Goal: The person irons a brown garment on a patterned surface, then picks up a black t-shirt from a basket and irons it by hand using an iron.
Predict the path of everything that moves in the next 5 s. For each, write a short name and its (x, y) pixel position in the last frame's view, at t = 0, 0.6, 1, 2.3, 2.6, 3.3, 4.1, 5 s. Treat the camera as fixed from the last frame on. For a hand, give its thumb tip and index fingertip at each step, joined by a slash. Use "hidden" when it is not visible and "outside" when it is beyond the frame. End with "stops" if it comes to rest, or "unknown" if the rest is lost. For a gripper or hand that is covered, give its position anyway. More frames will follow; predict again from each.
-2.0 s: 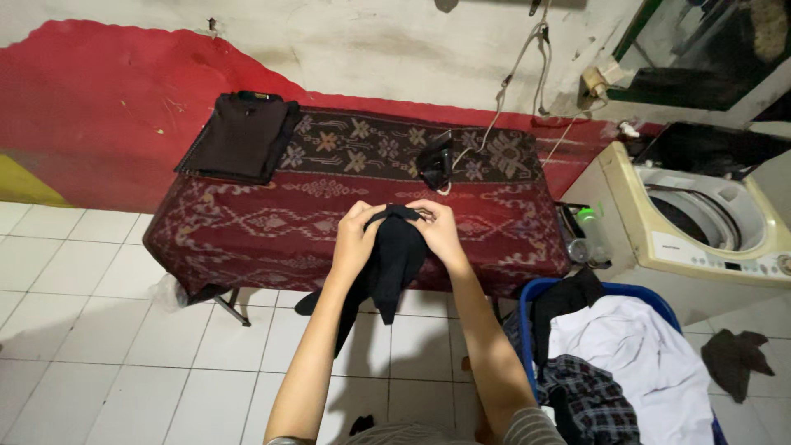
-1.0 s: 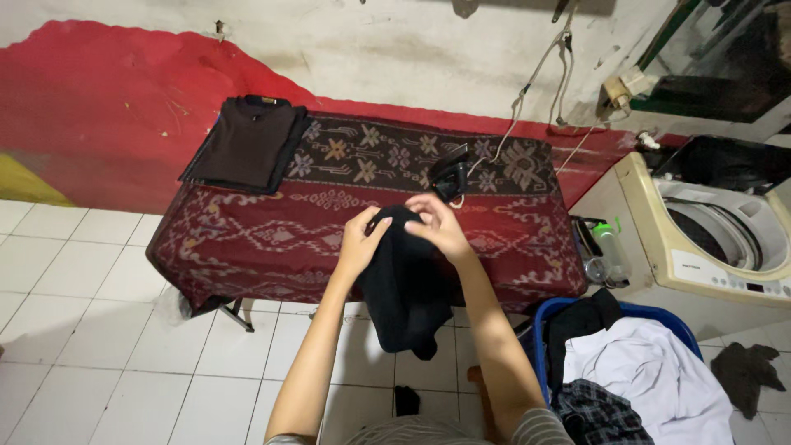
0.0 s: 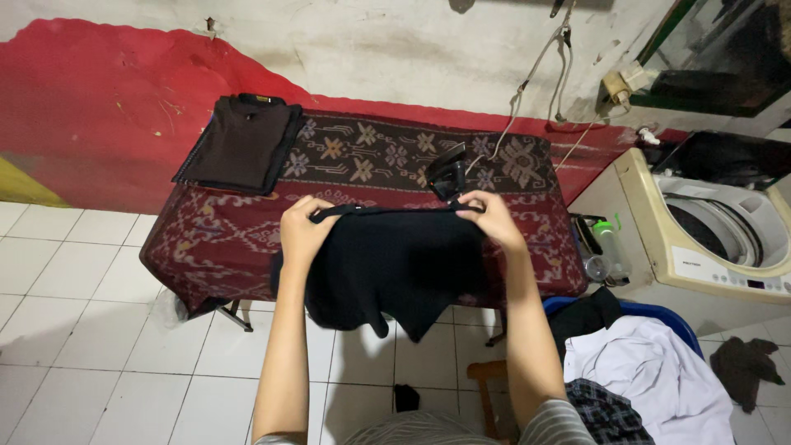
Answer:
black Puma t-shirt: (389, 262) (388, 292) (416, 269) (389, 296) (403, 299) (406, 293) (436, 240) (391, 219)
left hand: (336, 214)/(330, 206) (386, 219)/(394, 226) (386, 243)/(373, 208) (408, 254)/(412, 240) (405, 264)/(396, 250) (411, 263)/(407, 249) (357, 230)/(365, 216) (319, 172)/(318, 170)
right hand: (459, 212)/(462, 201) (392, 239)/(402, 212) (423, 220)/(418, 212) (403, 265)/(407, 235) (429, 252)/(423, 244) (433, 255)/(435, 248) (508, 218)/(512, 214) (405, 199)/(414, 195)

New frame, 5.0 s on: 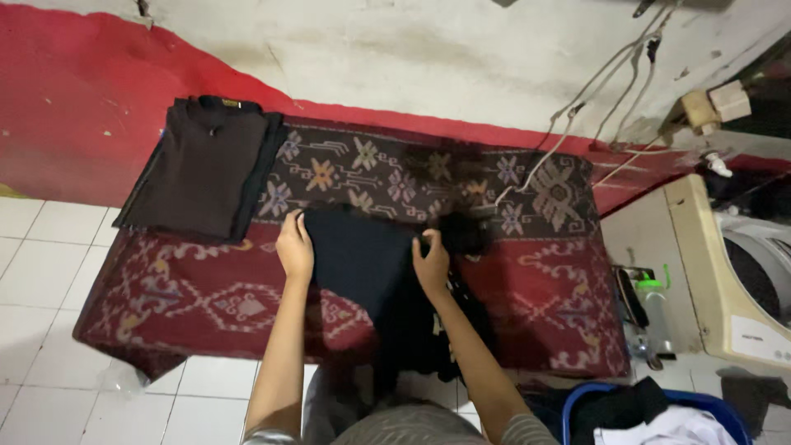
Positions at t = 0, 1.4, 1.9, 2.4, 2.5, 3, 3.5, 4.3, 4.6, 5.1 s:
black Puma t-shirt: (395, 287) (414, 298) (401, 299) stops
black electric iron: (463, 231) (463, 231) (425, 200) (357, 228) (356, 228) (351, 226) (331, 232) (341, 221) (351, 283) (385, 169)
left hand: (300, 215)/(299, 211) (335, 263)/(326, 245) (297, 286)/(282, 264) (274, 293)/(265, 277) (272, 292)/(264, 277) stops
right hand: (414, 240)/(426, 233) (468, 260)/(488, 250) (413, 204)/(433, 192) (345, 235)/(363, 219) (348, 237)/(362, 222) (342, 232)/(354, 217) (326, 245)/(338, 228) (324, 227)/(343, 212) (348, 301)/(357, 278) (376, 191)/(383, 173)

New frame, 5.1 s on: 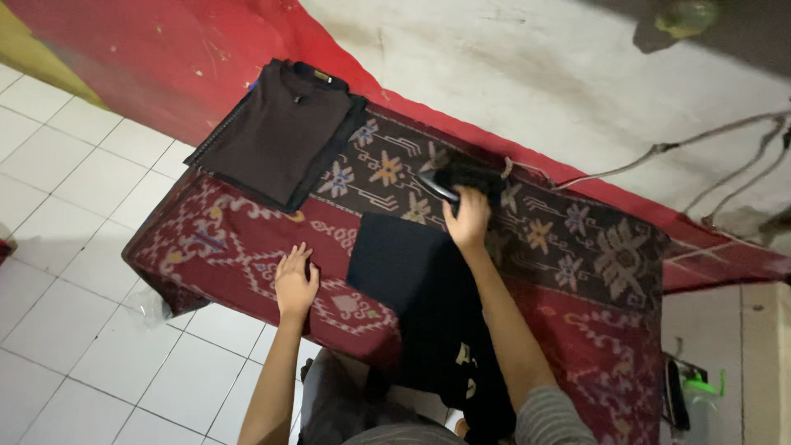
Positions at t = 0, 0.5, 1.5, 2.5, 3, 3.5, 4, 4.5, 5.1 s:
black Puma t-shirt: (435, 309) (437, 312) (514, 250) stops
black electric iron: (460, 183) (470, 184) (470, 184) (470, 184) (462, 182) (430, 223) (416, 247) (418, 247) (439, 277)
left hand: (311, 263)/(309, 250) (379, 236)/(357, 230) (392, 221)/(405, 212) (419, 273)/(420, 243) (352, 254)/(342, 230) (347, 252)/(342, 232) (344, 250)/(342, 231) stops
right hand: (445, 201)/(457, 186) (468, 325)/(488, 314) (542, 310)/(537, 284) (464, 283)/(465, 261) (459, 181)/(478, 161) (432, 228)/(447, 210) (414, 262)/(426, 243) (413, 264)/(428, 246) (442, 300)/(453, 277)

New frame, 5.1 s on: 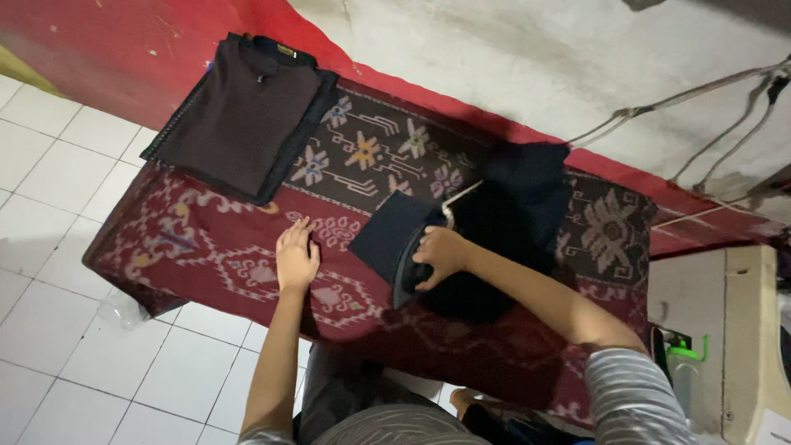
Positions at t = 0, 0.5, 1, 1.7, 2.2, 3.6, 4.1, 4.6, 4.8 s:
black Puma t-shirt: (488, 232) (488, 232) (488, 232) (488, 232) (488, 232) (503, 264) (512, 269) (499, 273) (495, 269)
black electric iron: (418, 260) (411, 260) (408, 266) (433, 154) stops
left hand: (312, 242)/(311, 223) (311, 241)/(310, 223) (313, 240)/(312, 224) (311, 240)/(310, 224) (314, 239)/(309, 220) (489, 346)/(480, 286) (488, 290)/(490, 274) (485, 287)/(480, 274) (456, 270)/(448, 255)
right hand: (421, 283)/(432, 258) (414, 283)/(425, 260) (411, 294)/(421, 266) (425, 205)/(437, 185) (473, 327)/(469, 304) (519, 299)/(516, 279) (508, 313)/(533, 295) (463, 322)/(485, 293) (508, 296)/(512, 284)

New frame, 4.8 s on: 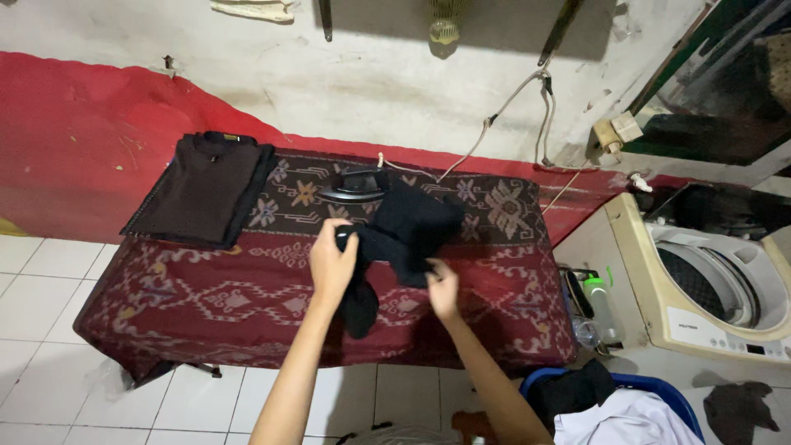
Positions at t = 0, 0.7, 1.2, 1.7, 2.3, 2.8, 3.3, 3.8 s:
black Puma t-shirt: (398, 241) (383, 246) (305, 289) (227, 322) (249, 269) (306, 244) (302, 251) (289, 251)
left hand: (354, 234)/(345, 224) (341, 251)/(329, 244) (241, 265)/(226, 259) (191, 243)/(169, 243) (244, 202)/(234, 198) (286, 204)/(275, 201) (323, 227)/(324, 216) (366, 280)/(366, 247)
right hand: (425, 268)/(425, 259) (422, 265)/(418, 250) (317, 304)/(333, 302) (370, 260)/(375, 250) (431, 239)/(435, 230) (407, 227)/(418, 227) (394, 239)/(406, 240) (397, 250)/(407, 249)

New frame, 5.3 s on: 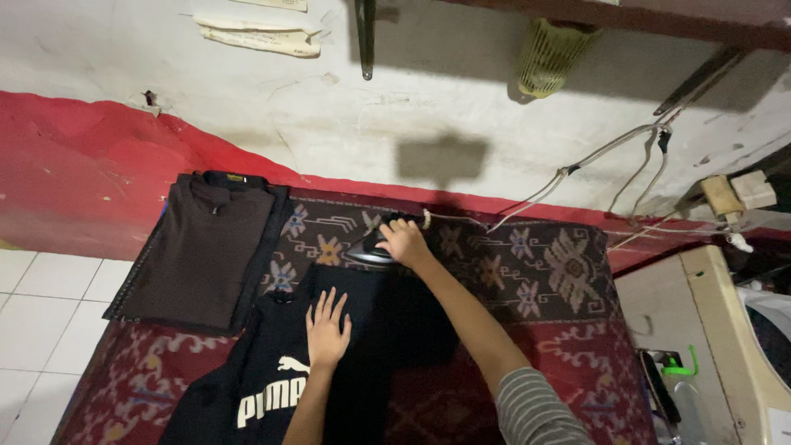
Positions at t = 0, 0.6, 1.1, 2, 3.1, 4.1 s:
black electric iron: (381, 247) (413, 331) (405, 322) (425, 299) (459, 304) (481, 281)
left hand: (348, 316)/(344, 293) (344, 314)/(336, 293) (347, 326)/(335, 300) (344, 328)/(334, 303) (344, 330)/(333, 307) (336, 329)/(325, 307)
right hand: (379, 246)/(384, 229) (409, 321)/(423, 315) (401, 313)/(414, 302) (420, 276)/(435, 268) (454, 277)/(471, 280) (477, 260)/(495, 261)

